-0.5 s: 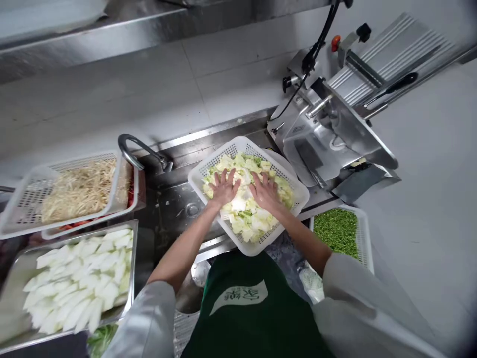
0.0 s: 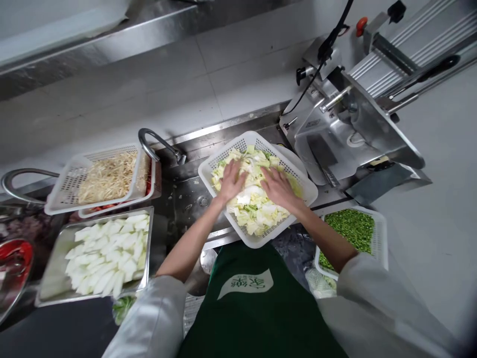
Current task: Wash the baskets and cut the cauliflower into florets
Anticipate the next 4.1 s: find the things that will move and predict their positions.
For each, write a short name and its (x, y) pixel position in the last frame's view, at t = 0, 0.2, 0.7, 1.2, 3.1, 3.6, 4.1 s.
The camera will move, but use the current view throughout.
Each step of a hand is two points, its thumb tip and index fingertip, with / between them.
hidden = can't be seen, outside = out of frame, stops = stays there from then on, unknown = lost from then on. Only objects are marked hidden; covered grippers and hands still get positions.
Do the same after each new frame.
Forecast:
white basket of chopped cabbage: (255, 189) (257, 189) (256, 187) (259, 187) (236, 181) (210, 205) (226, 228)
left hand: (247, 174)/(242, 161) (261, 197)/(255, 181) (243, 199)/(239, 186) (250, 190)/(250, 183) unknown
right hand: (262, 182)/(261, 169) (269, 200)/(267, 184) (268, 178)/(266, 164) (275, 174)/(268, 169) (302, 154)/(308, 163) (288, 145)/(297, 142) (272, 193)/(283, 200)

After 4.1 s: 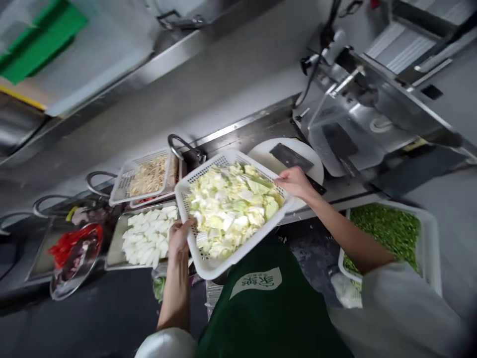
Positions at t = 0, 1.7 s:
white basket of chopped cabbage: (232, 211) (194, 212)
left hand: (197, 220)/(193, 221) (153, 238)/(155, 244)
right hand: (275, 179)/(285, 185) (237, 208)/(239, 198)

